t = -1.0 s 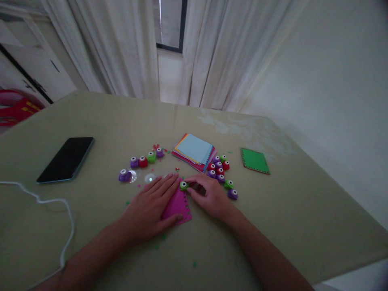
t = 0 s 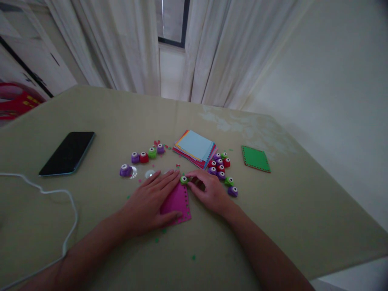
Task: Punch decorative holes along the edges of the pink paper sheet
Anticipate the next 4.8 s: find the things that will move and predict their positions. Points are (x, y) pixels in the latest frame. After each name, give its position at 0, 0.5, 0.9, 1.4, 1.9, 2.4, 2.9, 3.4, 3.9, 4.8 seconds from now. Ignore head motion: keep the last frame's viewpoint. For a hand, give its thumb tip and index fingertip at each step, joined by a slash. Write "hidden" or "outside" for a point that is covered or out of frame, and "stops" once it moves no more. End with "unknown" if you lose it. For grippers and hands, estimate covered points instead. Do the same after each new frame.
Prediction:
green craft punch: (184, 180) (184, 185) (184, 185) (184, 184) (186, 184) (186, 186) (185, 185) (210, 175) stops
purple craft punch: (161, 149) (161, 149) (161, 149) (161, 149) (161, 149) (161, 149) (161, 149) (161, 149) (160, 149) (189, 183)
left hand: (180, 214)/(183, 176) (181, 215)/(184, 177) (181, 215)/(185, 177) (182, 212)/(185, 174) (179, 199)/(186, 185) (175, 192)/(185, 185) (180, 202)/(181, 179) (179, 205)/(181, 177) (179, 212)/(183, 179) (178, 209)/(182, 176)
right hand: (188, 183)/(184, 178) (190, 188)/(184, 182) (189, 188)/(184, 182) (190, 187)/(185, 179) (191, 189)/(181, 181) (189, 188)/(182, 187) (183, 188)/(181, 180) (207, 170)/(209, 169) (158, 151)/(157, 145) (188, 187)/(185, 178)

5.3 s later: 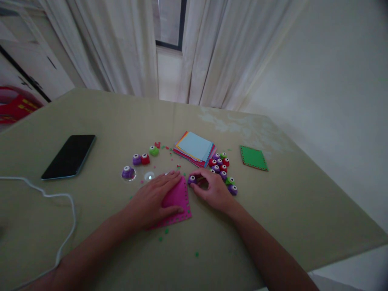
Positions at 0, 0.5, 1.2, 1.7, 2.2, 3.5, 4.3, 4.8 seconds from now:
left hand: (180, 207)/(182, 175) (181, 206)/(182, 176) (183, 206)/(183, 176) (184, 205)/(183, 176) (184, 206)/(178, 175) (186, 215)/(183, 179) stops

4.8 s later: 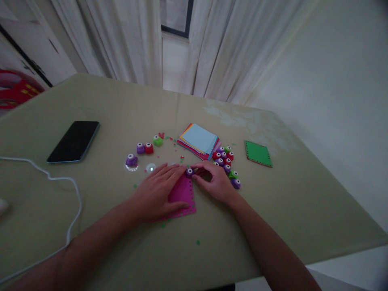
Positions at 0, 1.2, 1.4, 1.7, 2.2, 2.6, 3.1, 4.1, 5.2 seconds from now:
pink paper sheet: (180, 193) (180, 193) (180, 193) (180, 193) (180, 193) (180, 193) (171, 188) (168, 179) (168, 179)
purple craft punch: (190, 172) (192, 171) (192, 172) (200, 170) (210, 168) stops
red craft punch: (149, 149) (149, 149) (149, 149) (149, 149) (149, 149) (156, 148) (193, 170) (192, 173) (192, 177)
left hand: (189, 205)/(188, 168) (183, 182)/(192, 172) (183, 185)/(190, 169) (183, 192)/(185, 169) (184, 191)/(185, 174) (180, 196)/(183, 175) (170, 194)/(181, 173) (182, 189)/(181, 165) (182, 188)/(181, 166)
right hand: (192, 176)/(189, 169) (194, 174)/(186, 168) (193, 177)/(185, 164) (198, 171)/(198, 169) (165, 157)/(162, 150) (155, 150)/(155, 148) (195, 175)/(186, 165) (193, 178)/(188, 169) (195, 182)/(187, 172)

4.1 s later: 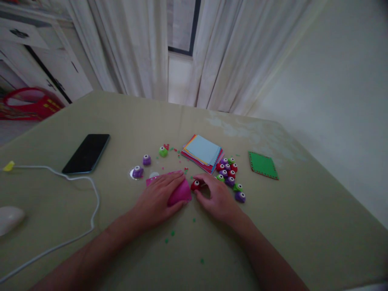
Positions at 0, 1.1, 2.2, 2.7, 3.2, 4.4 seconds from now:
red craft punch: (196, 185) (196, 189) (191, 200) (191, 201) (191, 202) (193, 200)
left hand: (186, 201)/(185, 176) (186, 200)/(186, 178) (183, 195)/(187, 181) (182, 195)/(187, 181) (183, 196)/(187, 181) (181, 202)/(187, 205)
right hand: (197, 191)/(192, 181) (199, 195)/(191, 184) (194, 203)/(187, 195) (195, 205)/(187, 198) (194, 205)/(187, 199) (198, 205)/(200, 207)

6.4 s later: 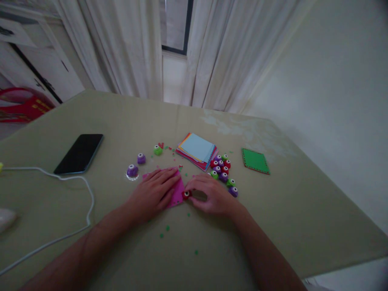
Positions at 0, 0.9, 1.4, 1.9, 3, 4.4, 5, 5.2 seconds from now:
red craft punch: (187, 195) (187, 194) (188, 193) (188, 194) (188, 192) (193, 190) (198, 183) (201, 180)
left hand: (171, 190)/(181, 177) (175, 193)/(183, 190) (173, 200)/(188, 196) (175, 199)/(183, 201) (173, 189)/(180, 175) stops
right hand: (190, 198)/(184, 195) (190, 199)/(185, 194) (194, 197)/(186, 193) (193, 197)/(187, 198) (189, 196)/(185, 192) (195, 192)/(190, 190) (200, 185)/(195, 183) (203, 182)/(197, 180)

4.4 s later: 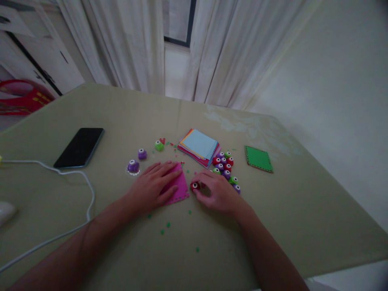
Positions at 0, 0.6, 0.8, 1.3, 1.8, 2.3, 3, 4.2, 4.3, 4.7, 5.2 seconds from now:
pink paper sheet: (171, 184) (171, 184) (171, 184) (171, 184) (171, 184) (166, 191) (170, 184) stops
red craft punch: (195, 187) (200, 180) (203, 177) (204, 175) stops
green craft punch: (159, 145) (159, 145) (159, 145) (159, 145) (160, 146) (191, 181) (192, 182) (191, 187) (191, 188) (190, 189) (188, 190)
left hand: (175, 186)/(183, 171) (175, 186)/(182, 171) (176, 188)/(183, 171) (185, 205)/(187, 179) (181, 208)/(187, 181) (183, 202)/(184, 171) (183, 198)/(184, 171) (183, 196)/(184, 170) (183, 196)/(184, 170) (181, 194)/(184, 170) (181, 194)/(183, 170)
right hand: (196, 189)/(192, 187) (202, 182)/(197, 180) (205, 180)/(199, 177) (180, 169)/(178, 162) (163, 147)/(158, 143) (192, 189)/(189, 179) (191, 187)/(188, 178) (194, 193)/(188, 185) (194, 193)/(188, 186) (194, 194)/(187, 186) (191, 194)/(186, 187)

